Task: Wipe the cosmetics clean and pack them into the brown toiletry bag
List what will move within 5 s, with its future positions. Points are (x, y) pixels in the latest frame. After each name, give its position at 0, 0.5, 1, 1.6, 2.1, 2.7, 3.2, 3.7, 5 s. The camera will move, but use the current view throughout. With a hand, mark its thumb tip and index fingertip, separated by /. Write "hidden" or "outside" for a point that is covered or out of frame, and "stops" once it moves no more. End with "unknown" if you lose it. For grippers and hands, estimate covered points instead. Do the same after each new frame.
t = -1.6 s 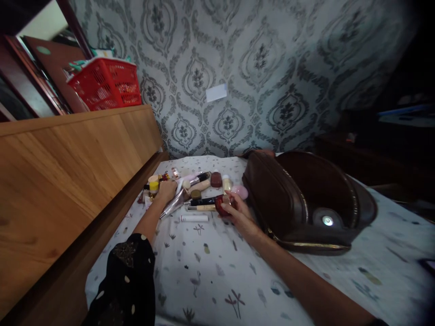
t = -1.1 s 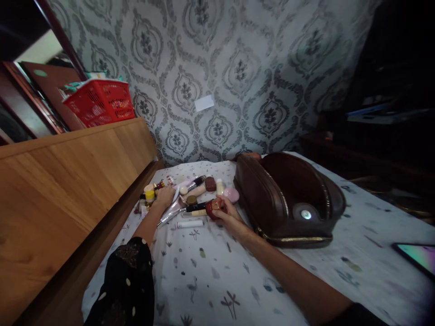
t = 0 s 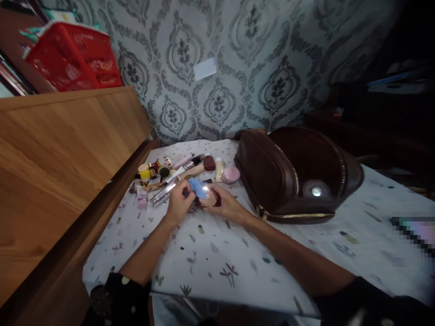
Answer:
red jar with rose-gold lid: (210, 197) (212, 206) (214, 201) (215, 199) (217, 199) (221, 196) (218, 194) (218, 196) (223, 189)
blue cleaning cloth: (197, 188) (199, 196) (196, 196) (198, 198) (199, 198) (206, 196) (203, 196) (206, 198) (210, 194)
left hand: (192, 192)/(188, 193) (198, 199)/(205, 191) (195, 199)/(203, 196) (197, 199)/(206, 195) (196, 199)/(205, 198) (202, 204)/(213, 201) (200, 202)/(211, 196) (202, 204)/(214, 199) (205, 204)/(219, 202)
right hand: (202, 209)/(202, 189) (207, 215)/(207, 196) (213, 201)/(211, 192) (216, 198)/(209, 187) (213, 199)/(213, 189) (214, 197)/(219, 193) (217, 195)/(217, 184) (218, 190)/(223, 194) (226, 181)/(221, 189)

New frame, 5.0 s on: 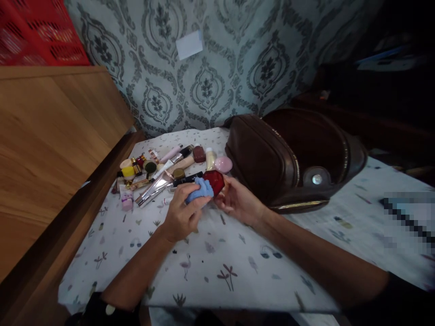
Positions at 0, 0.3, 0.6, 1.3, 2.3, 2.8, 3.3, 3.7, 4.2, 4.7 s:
red jar with rose-gold lid: (215, 183) (216, 189) (210, 191) (212, 186) (215, 188) (237, 172) (421, 133) (353, 146) (347, 153) (341, 147)
blue cleaning cloth: (200, 191) (199, 191) (191, 192) (194, 204) (180, 191) (189, 201) stops
round jar with pink lid: (223, 165) (223, 165) (223, 165) (223, 165) (223, 165) (223, 165) (231, 163) (216, 181) stops
left hand: (196, 202)/(212, 199) (193, 201)/(210, 193) (197, 198)/(201, 177) (198, 189)/(195, 182) (187, 190)/(193, 178) (213, 188)/(196, 164) (230, 165)/(228, 158) (212, 162)/(207, 160) (227, 141)/(239, 120) (229, 138)/(240, 140)
right hand: (218, 174)/(213, 183) (217, 178)/(210, 191) (212, 183)/(207, 184) (205, 198)/(207, 176) (209, 202)/(205, 181) (232, 187)/(225, 165) (392, 137)/(411, 115) (333, 148)/(351, 131) (329, 154)/(348, 137) (324, 150)/(340, 133)

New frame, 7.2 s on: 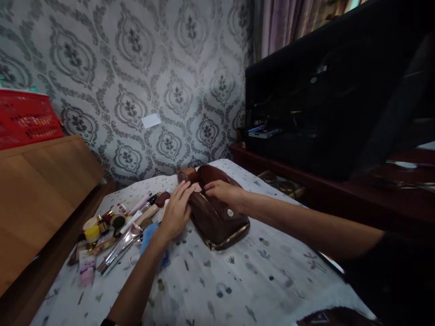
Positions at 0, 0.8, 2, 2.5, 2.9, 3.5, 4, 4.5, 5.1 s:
blue cleaning cloth: (152, 242) (152, 242) (152, 242) (152, 242) (152, 242) (152, 242) (152, 242) (156, 253) (143, 250)
round jar with pink lid: hidden (163, 231) (174, 224) stops
dark brown bottle with white cap: (162, 199) (162, 199) (162, 199) (164, 198) (162, 197) (152, 205) (158, 220) (151, 226) (151, 226)
left hand: (185, 205)/(197, 187) (151, 230)/(153, 224) (146, 206)/(143, 207) (163, 204)/(160, 199) (162, 199)/(159, 200) (153, 207)/(150, 201) (158, 226)/(158, 218) (156, 249)/(160, 246) (140, 236)/(143, 235)

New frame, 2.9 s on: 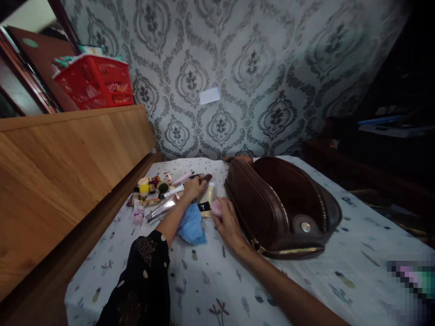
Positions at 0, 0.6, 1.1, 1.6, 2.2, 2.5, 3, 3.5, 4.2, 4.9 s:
blue cleaning cloth: (192, 225) (192, 225) (192, 225) (193, 227) (182, 220) (193, 211) (199, 210) (183, 212) (206, 223) (200, 221)
round jar with pink lid: (217, 208) (216, 208) (217, 208) (216, 208) (217, 208) (218, 210) (216, 210) (203, 223) (211, 225) (206, 223)
dark brown bottle with white cap: (205, 179) (196, 183) (208, 201) (204, 203) stops
left hand: (205, 181)/(201, 181) (196, 186)/(194, 179) (203, 205)/(203, 198) (195, 224)/(198, 224) (182, 207)/(184, 207) (194, 201)/(195, 199) (204, 215)/(206, 206) (189, 209)/(188, 201) (211, 233)/(212, 217) (204, 224)/(198, 221)
right hand: (215, 213)/(215, 197) (215, 215)/(212, 200) (214, 214)/(215, 193) (216, 217)/(212, 200) (213, 214)/(214, 199) (211, 212)/(218, 198) (209, 214)/(217, 196) (200, 233)/(202, 208) (202, 233)/(200, 208) (200, 231)/(198, 209)

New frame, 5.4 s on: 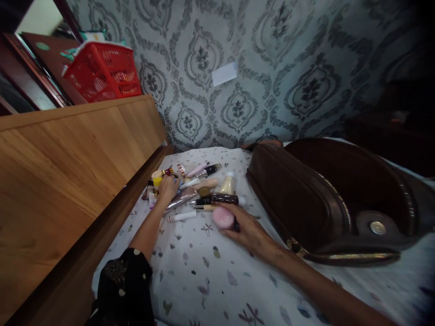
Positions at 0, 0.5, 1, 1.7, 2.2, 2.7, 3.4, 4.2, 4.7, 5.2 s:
blue cleaning cloth: (177, 182) hidden hidden (165, 179) (161, 183) (161, 189) (177, 205) (197, 235) (201, 237) (204, 244)
round jar with pink lid: (224, 217) (228, 214) (228, 213) (228, 214) (228, 215) (228, 214) (228, 215) (227, 215) (226, 207) (241, 198)
maroon jar with gold lid and white lettering: hidden hidden hidden (171, 177) (170, 178) (173, 186) (189, 200) (212, 224) (214, 229) (216, 232)
left hand: (179, 178)/(177, 182) (178, 182)/(177, 182) (171, 167)/(169, 162) (174, 170)/(172, 167) (170, 173)/(168, 170) (171, 180)/(172, 179) (178, 198)/(187, 194) (198, 224)/(203, 216) (202, 230)/(210, 220) (203, 231)/(213, 221)
right hand: (223, 228)/(217, 205) (226, 224)/(221, 204) (227, 223)/(223, 203) (227, 223)/(223, 203) (226, 223)/(222, 204) (226, 223)/(222, 205) (224, 225)/(222, 204) (224, 221)/(223, 204) (211, 239)/(215, 218) (211, 239)/(219, 225)

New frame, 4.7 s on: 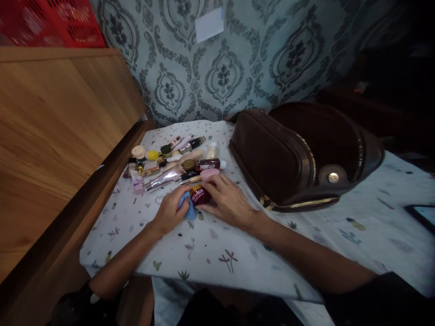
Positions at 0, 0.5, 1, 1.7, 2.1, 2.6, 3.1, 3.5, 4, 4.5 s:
blue cleaning cloth: (187, 205) (189, 210) (185, 188) (193, 189) (194, 188) (192, 190) (194, 191) (201, 186) (202, 183) (202, 181)
round jar with pink lid: (210, 176) (224, 166) stops
maroon jar with gold lid and white lettering: (199, 196) (201, 198) (212, 182) (202, 193) (206, 188) (205, 186) (211, 186) (212, 188) stops
left hand: (187, 198)/(195, 188) (189, 199)/(198, 189) (183, 181)/(189, 172) (195, 175)/(196, 181) (202, 191)/(203, 173) (203, 191)/(201, 178) (199, 186)/(198, 185) (204, 193)/(204, 177) (203, 194)/(210, 177) (209, 199)/(204, 170)
right hand: (196, 205)/(200, 187) (197, 205)/(203, 192) (209, 188)/(209, 169) (203, 200)/(201, 187) (202, 199)/(202, 182) (200, 197)/(204, 181) (205, 193)/(210, 182) (201, 197)/(207, 185) (209, 182)/(202, 180) (211, 175)/(201, 175)

